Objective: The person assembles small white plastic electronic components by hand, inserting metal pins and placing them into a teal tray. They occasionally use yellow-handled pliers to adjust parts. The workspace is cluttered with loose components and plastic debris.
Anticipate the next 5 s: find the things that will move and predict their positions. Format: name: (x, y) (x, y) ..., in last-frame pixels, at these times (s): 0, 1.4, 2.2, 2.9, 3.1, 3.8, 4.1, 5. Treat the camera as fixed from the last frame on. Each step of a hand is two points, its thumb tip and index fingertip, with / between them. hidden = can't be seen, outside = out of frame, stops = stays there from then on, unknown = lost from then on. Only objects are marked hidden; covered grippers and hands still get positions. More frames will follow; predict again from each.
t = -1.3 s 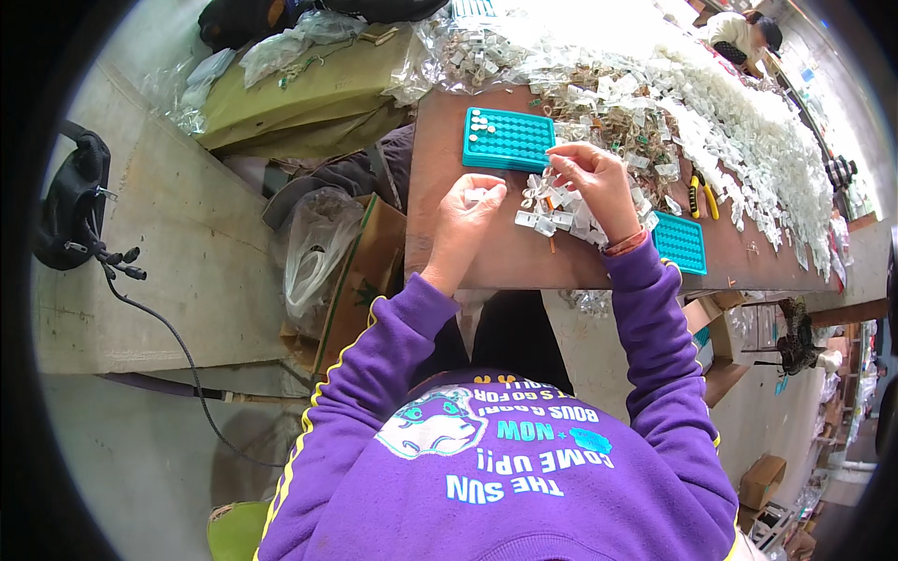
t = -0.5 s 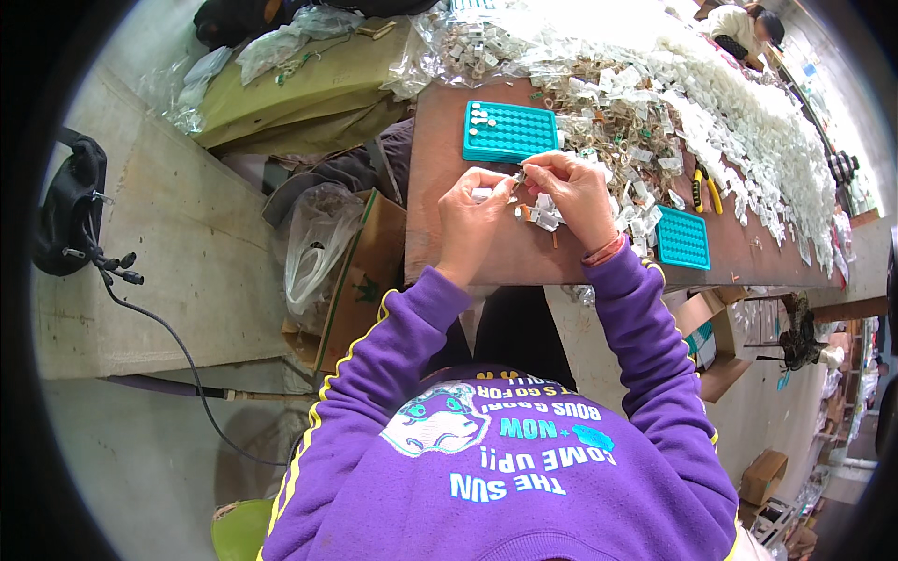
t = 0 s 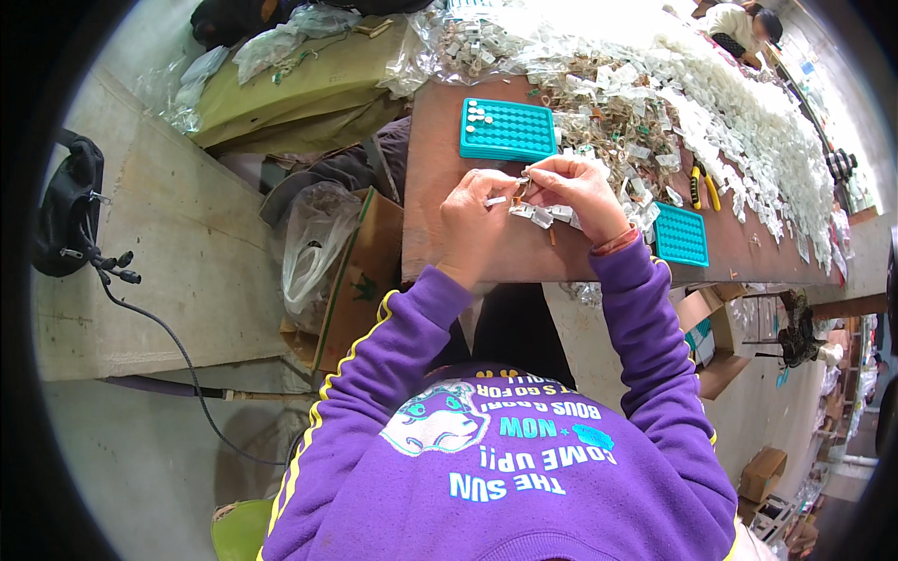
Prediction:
white hinged plastic battery case: (494, 202) (490, 197) (444, 183) (454, 185) (459, 182) (466, 180) (474, 188) (474, 183)
coiled LED wire with green circuit board: (523, 184) (514, 179) (503, 165) (504, 168) (507, 178) (511, 168) (515, 168) (508, 174)
wire bundle with orange piece: (516, 201) hidden hidden hidden hidden (502, 156) stops
left hand: (515, 186)/(507, 184) (508, 186)/(503, 177) (469, 164)/(469, 161) (488, 176)/(492, 169) (497, 178)/(499, 170) (502, 181)/(504, 174) (502, 183)/(501, 172) (503, 183)/(498, 176)
right hand: (534, 172)/(527, 175) (525, 174)/(520, 170) (533, 170)/(525, 168) (517, 184)/(508, 176) (535, 163)/(512, 166) (524, 170)/(517, 171) (530, 170)/(520, 175) (521, 169)/(519, 170)

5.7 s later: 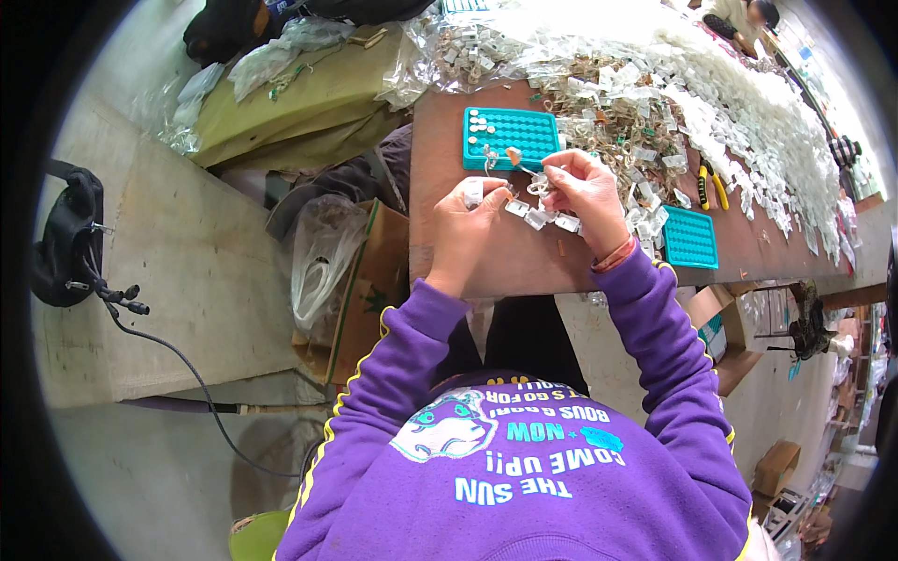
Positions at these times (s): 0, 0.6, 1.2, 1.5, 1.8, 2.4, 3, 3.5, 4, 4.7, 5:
white hinged plastic battery case: (473, 192) (472, 195) (482, 202) (488, 207) (450, 215) (483, 230) (483, 187) (499, 190) (506, 191) (521, 234) (516, 202)
coiled LED wire with green circuit board: (537, 184) (517, 199) (520, 196) (524, 196) (536, 177) (533, 177) (528, 186) (525, 225) (528, 234) (538, 262) (542, 248)
wire bundle with orange piece: (515, 156) (534, 136) stops
left hand: (505, 192)/(503, 186) (502, 197)/(511, 197) (500, 203)/(515, 195) (505, 202)/(520, 198) (491, 198)/(493, 192) (514, 221)/(516, 216) (484, 193)/(496, 183) (490, 199)/(491, 190) (504, 207)/(500, 197) (519, 232)/(516, 222) (515, 217)/(510, 210)
right hand: (548, 169)/(544, 164) (518, 220)/(513, 190) (523, 212)/(530, 196) (522, 208)/(529, 197) (547, 179)/(541, 174) (548, 178)/(538, 179) (543, 186)/(533, 184) (525, 198)/(515, 200) (525, 209)/(518, 210) (527, 230)/(526, 230) (545, 201)/(534, 227)

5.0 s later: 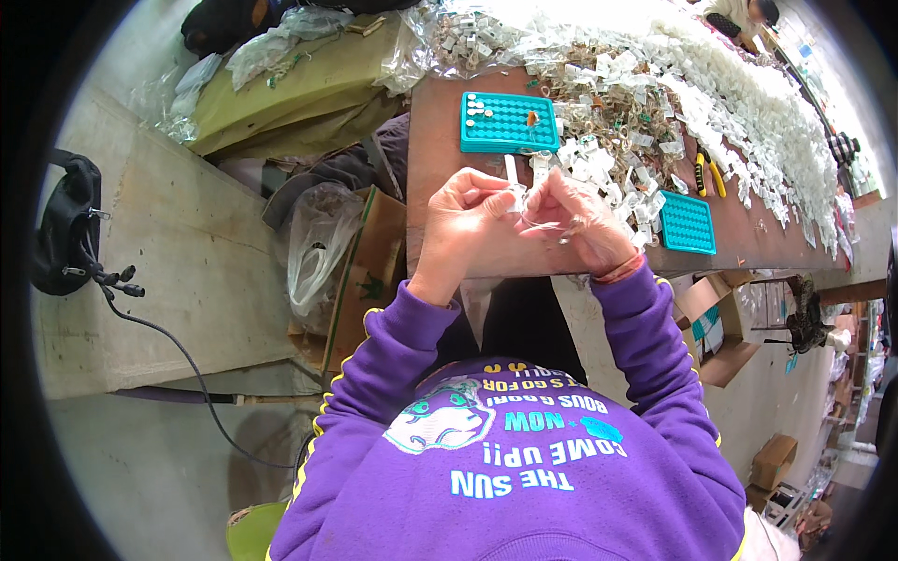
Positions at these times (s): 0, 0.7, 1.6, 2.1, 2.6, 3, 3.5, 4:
white hinged plastic battery case: (514, 182) (495, 178) (494, 176) (458, 151) (453, 135) stops
coiled LED wire with green circuit board: (540, 227) (534, 199) (513, 206) (498, 196) (473, 190) (476, 191) (482, 188) (485, 184)
wire bundle with orange piece: (532, 119) (532, 119) (532, 119) (532, 119) (532, 122) (491, 174) stops
left hand: (513, 196)/(508, 190) (483, 177)/(486, 179) (487, 186)/(485, 181) (449, 159)/(457, 156) (442, 142)/(449, 139) stops
right hand: (542, 180)/(532, 207) (519, 231)/(518, 215) (508, 219)/(507, 207) (502, 206)/(501, 187) (533, 126)/(532, 116) (499, 120)/(501, 108) (492, 91)/(489, 89) (480, 93)/(476, 91)

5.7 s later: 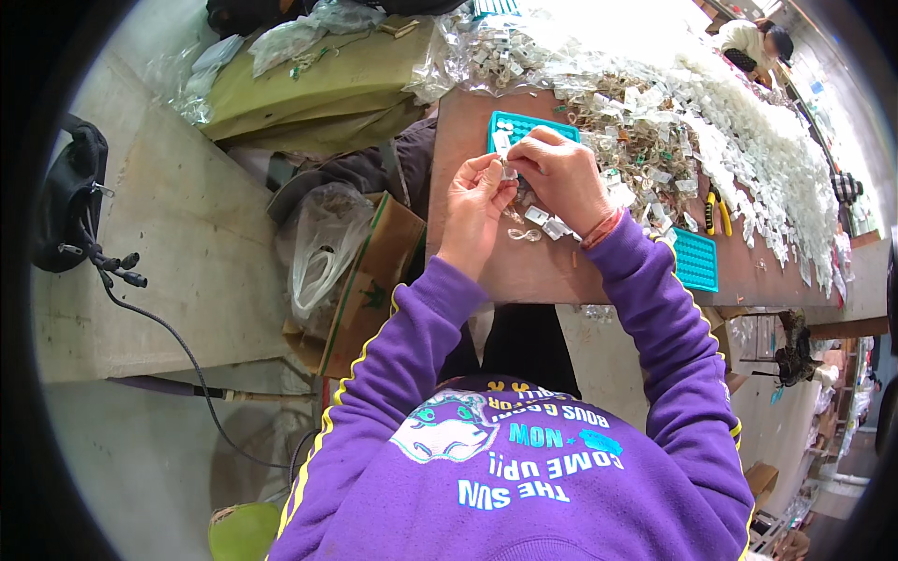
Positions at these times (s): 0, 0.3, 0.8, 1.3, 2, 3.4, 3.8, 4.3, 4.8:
white hinged plastic battery case: (504, 154) (508, 156) (496, 155) (497, 154) (505, 169) (531, 207) (538, 213) (499, 195) (502, 199)
coiled LED wire with green circuit board: (514, 215) (514, 217) (510, 214) (505, 214) (513, 217) (533, 243) (534, 252) (515, 233) (513, 236)
left hand: (490, 163)/(496, 156) (495, 161)/(502, 156) (481, 158)/(488, 154) (482, 159)/(489, 153) (488, 166)/(494, 161) (518, 207)/(530, 199) (524, 218)/(532, 207) (482, 195)/(487, 181) (485, 198)/(489, 182)
right hand: (515, 164)/(516, 162) (518, 165)/(516, 158) (519, 164)/(506, 144) (516, 121)/(515, 117) (512, 170)/(512, 163) (535, 223)/(532, 201) (538, 233)/(536, 213) (560, 176)/(556, 172) (537, 199)/(539, 199)

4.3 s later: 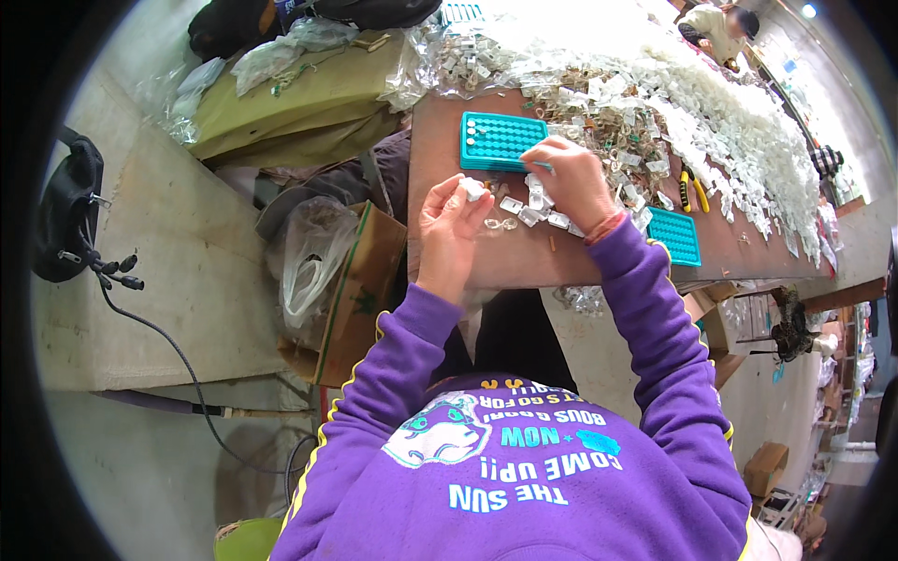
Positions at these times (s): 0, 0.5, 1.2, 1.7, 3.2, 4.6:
white hinged plastic battery case: (473, 188) (476, 192) (479, 185) (482, 187) (491, 204) hidden
left hand: (457, 189)/(461, 176) (461, 192)/(463, 177) (465, 186)/(468, 172) (467, 186)/(476, 172) (478, 197)/(495, 191) (514, 96)/(511, 89)
right hand: (530, 166)/(526, 163) (512, 191)/(514, 192) (511, 180)/(514, 181) (509, 174)/(505, 172) (505, 204)/(508, 200) (614, 278)/(608, 273)

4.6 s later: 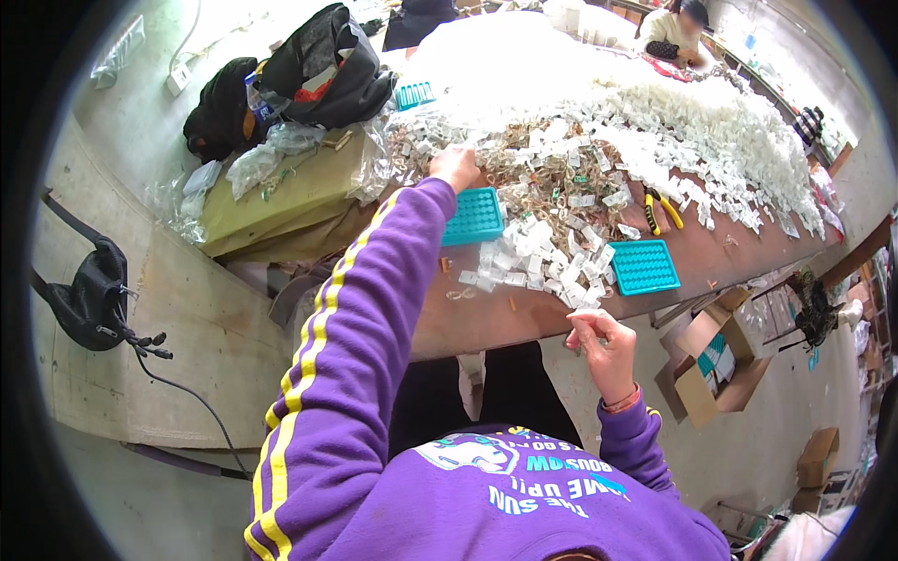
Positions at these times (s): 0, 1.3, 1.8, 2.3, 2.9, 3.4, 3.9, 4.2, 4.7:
coiled LED wire with green circuit board: (577, 341) (496, 304) (492, 312) (506, 326) (500, 314) (500, 319) (498, 323) (513, 309) (524, 302)
white hinged plastic battery case: hidden (465, 278) (465, 278) (465, 278) (465, 278) (465, 278) (465, 278) (473, 273) (485, 266)
left hand: (471, 166)/(468, 159) (487, 303)/(485, 286) (485, 312)/(485, 297) (494, 322)/(499, 310) (491, 319)/(488, 307) (485, 314)/(497, 306) (482, 315)/(491, 307) (474, 275)/(468, 254) (477, 269)/(474, 261)
right hand: (576, 322)/(570, 318) (513, 319)/(513, 306) (514, 338)/(511, 327) (512, 336)/(512, 342) (507, 330)/(507, 310) (518, 331)/(505, 320) (513, 329)/(506, 321) (522, 319)/(522, 309) (531, 310)/(531, 302)

